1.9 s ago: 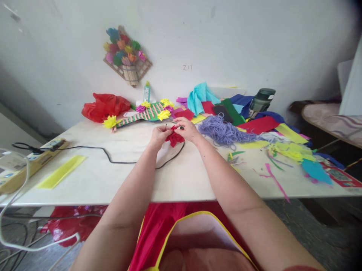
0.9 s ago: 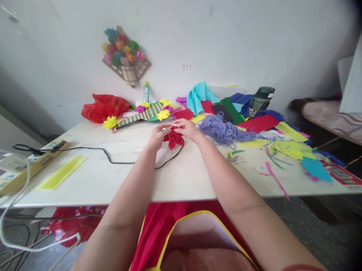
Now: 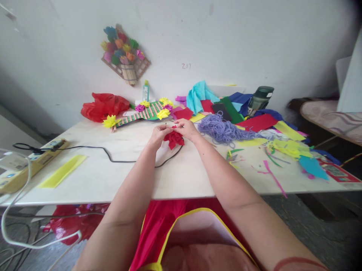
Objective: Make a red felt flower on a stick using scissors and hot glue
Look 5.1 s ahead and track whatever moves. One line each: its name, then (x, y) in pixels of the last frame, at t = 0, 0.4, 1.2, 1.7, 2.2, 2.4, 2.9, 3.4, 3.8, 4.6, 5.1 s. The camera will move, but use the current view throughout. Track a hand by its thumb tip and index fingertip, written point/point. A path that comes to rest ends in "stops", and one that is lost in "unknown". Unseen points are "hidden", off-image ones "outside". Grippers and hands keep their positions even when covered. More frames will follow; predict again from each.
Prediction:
thin wooden stick: hidden hidden hidden hidden hidden hidden (192, 125) (183, 120) (186, 126) stops
right hand: (173, 129)/(177, 131) (173, 129)/(176, 132) (174, 130)/(175, 132) (175, 126)/(175, 129) (194, 130)/(192, 129) (195, 135)/(194, 131) (193, 128)/(192, 129) (183, 121)/(184, 127) (175, 125)/(173, 125) (175, 130)/(170, 128) (175, 129)/(170, 127)

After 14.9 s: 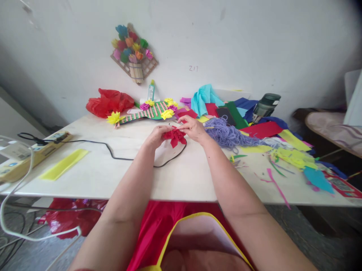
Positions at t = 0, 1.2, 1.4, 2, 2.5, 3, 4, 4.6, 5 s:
red felt flower: (175, 136) (176, 134) (176, 133) (175, 133) (174, 133) (173, 132) (169, 130) (166, 127) (165, 127)
thin wooden stick: (192, 128) (195, 126) (195, 126) (195, 126) (195, 126) (195, 126) (196, 126) (197, 136) (208, 152)
left hand: (173, 129)/(173, 130) (178, 132)/(174, 125) (177, 132)/(173, 125) (176, 131)/(172, 124) (176, 131)/(172, 127) (173, 130)/(170, 126) (169, 128)/(167, 124) (165, 125)/(162, 122) (165, 126)/(163, 122)
right hand: (179, 129)/(175, 130) (179, 128)/(176, 130) (179, 127)/(176, 129) (179, 126)/(175, 128) (178, 127)/(174, 127) (180, 127)/(175, 127) (184, 125)/(181, 126) (196, 135)/(195, 135) (180, 136)/(176, 130)

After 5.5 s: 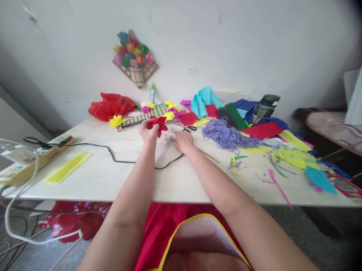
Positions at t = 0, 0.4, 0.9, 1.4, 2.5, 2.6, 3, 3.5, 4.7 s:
red felt flower: (158, 124) (161, 126) (168, 130) (169, 132) (169, 132) (169, 132) (169, 132) stops
white hot glue gun: (177, 133) (187, 125) (191, 121) (192, 122) (190, 122) stops
left hand: (157, 124)/(153, 121) (159, 126)/(155, 124) (168, 129)/(165, 125) (169, 130)/(164, 126) (170, 131)/(166, 126) (170, 131)/(166, 126) (170, 130)/(166, 125) (169, 129)/(165, 123) (167, 128)/(163, 124)
right hand: (177, 140)/(175, 133) (185, 131)/(187, 129) (187, 128)/(192, 133) (188, 132)/(192, 136) (186, 133)/(191, 135) (186, 133)/(191, 135) (185, 132)/(190, 134) (183, 131)/(190, 132) (182, 130)/(189, 131)

